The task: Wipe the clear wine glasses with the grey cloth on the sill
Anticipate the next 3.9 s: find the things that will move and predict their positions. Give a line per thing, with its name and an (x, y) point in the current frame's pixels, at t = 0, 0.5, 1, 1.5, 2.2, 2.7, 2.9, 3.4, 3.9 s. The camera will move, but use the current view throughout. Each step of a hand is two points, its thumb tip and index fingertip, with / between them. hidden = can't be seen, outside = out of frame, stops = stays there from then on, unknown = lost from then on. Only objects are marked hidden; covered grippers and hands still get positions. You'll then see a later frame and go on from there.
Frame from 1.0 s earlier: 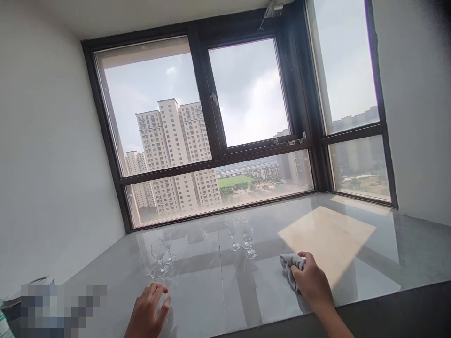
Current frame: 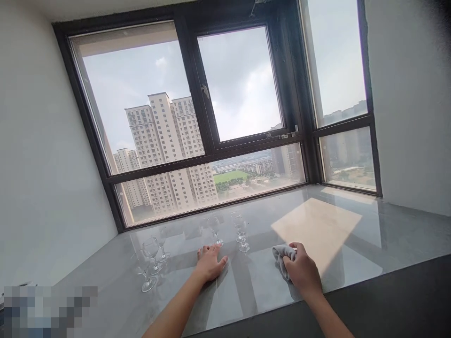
clear wine glass: (216, 232) (215, 232) (188, 240) (178, 242) stops
clear wine glass: (242, 236) (242, 236) (242, 236) (242, 236) (226, 241) (182, 252) stops
left hand: (226, 257)/(221, 245) (228, 251)/(224, 242) (202, 249)/(198, 245) (210, 259)/(204, 250) (246, 262)/(242, 248) (195, 269)/(190, 260) (194, 268)/(186, 259) (236, 262)/(233, 249) (249, 250)/(244, 243)

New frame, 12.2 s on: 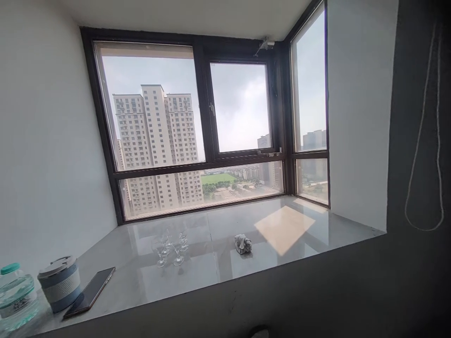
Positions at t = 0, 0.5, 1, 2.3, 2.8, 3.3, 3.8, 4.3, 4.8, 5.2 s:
grey cloth: (242, 244) (242, 244) (242, 244) (238, 238) (247, 234) (241, 238) (251, 234) (249, 238) (248, 235) (251, 230)
clear wine glass: (178, 253) (178, 253) hidden (230, 234) (238, 243) (233, 235) (238, 239) (240, 241) (242, 239) (235, 235)

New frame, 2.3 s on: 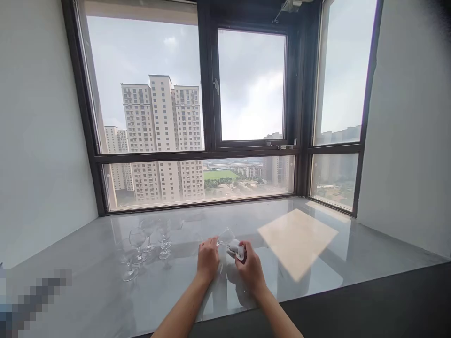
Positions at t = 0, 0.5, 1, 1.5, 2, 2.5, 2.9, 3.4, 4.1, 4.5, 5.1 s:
grey cloth: (236, 251) (248, 247) (239, 254) (254, 249) (251, 255) (251, 251) (255, 241) (261, 245) (258, 249) (256, 253) (252, 254)
clear wine glass: (127, 267) (127, 267) (127, 267) (127, 267) (127, 267) (127, 267) (127, 267) (127, 267) (127, 267) (127, 267) (214, 248)
clear wine glass: (225, 242) (235, 257) (228, 245) (235, 252) (238, 255) (240, 253) (232, 246) (232, 239) (238, 231) stops
left hand: (216, 247)/(220, 238) (222, 254)/(232, 250) (220, 250)/(224, 242) (221, 255)/(230, 249) (223, 257)/(232, 254) (231, 262)/(236, 257) (226, 252)/(229, 249) (238, 242)/(233, 243) (177, 255)/(174, 244) (130, 251)/(111, 251) (210, 255)/(211, 244)
right hand: (240, 259)/(238, 249) (248, 252)/(251, 245) (236, 258)/(241, 247) (257, 256)/(257, 241) (253, 262)/(247, 241) (255, 257)/(248, 240) (256, 245)/(258, 236) (265, 252)/(266, 238) (257, 256)/(256, 250) (261, 257)/(259, 240) (254, 263)/(252, 244)

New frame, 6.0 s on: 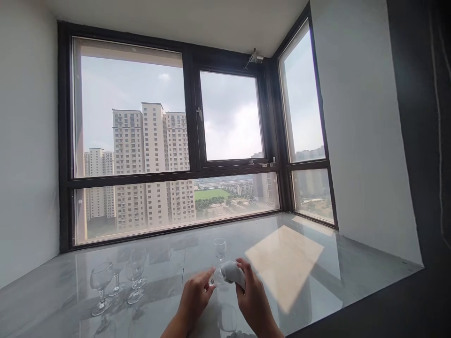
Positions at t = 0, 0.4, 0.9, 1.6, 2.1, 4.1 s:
grey cloth: (233, 274) (240, 277) (239, 277) (249, 275) (251, 280) (255, 280)
clear wine glass: (220, 277) (223, 277) (224, 281) (212, 285) (225, 282) (223, 266)
left hand: (211, 284)/(216, 268) (212, 287)/(217, 280) (219, 288)/(220, 289) (219, 282)/(214, 292) (222, 295)/(222, 287) (143, 276)/(128, 273)
right hand: (243, 284)/(235, 262) (250, 289)/(241, 263) (250, 288)/(242, 263) (259, 283)/(252, 261) (261, 288)/(255, 265) (259, 285)/(259, 268)

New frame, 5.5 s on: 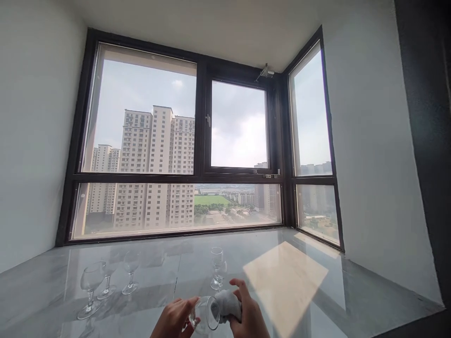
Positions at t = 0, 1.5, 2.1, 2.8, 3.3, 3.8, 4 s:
grey cloth: (227, 305) (258, 290) (258, 291) (261, 295) (259, 292) (257, 286) (222, 309)
clear wine glass: (130, 275) (130, 275) (130, 275) (130, 275) (159, 278) (189, 281) (194, 289)
clear wine glass: (206, 315) hidden (222, 301) (223, 298) (223, 298) (223, 298) hidden
right hand: (234, 320)/(229, 282) (259, 294)/(265, 281) (258, 293)/(264, 282) (259, 293)/(267, 285) (258, 294)/(266, 285) (259, 292)/(264, 272) (237, 324)/(225, 286)

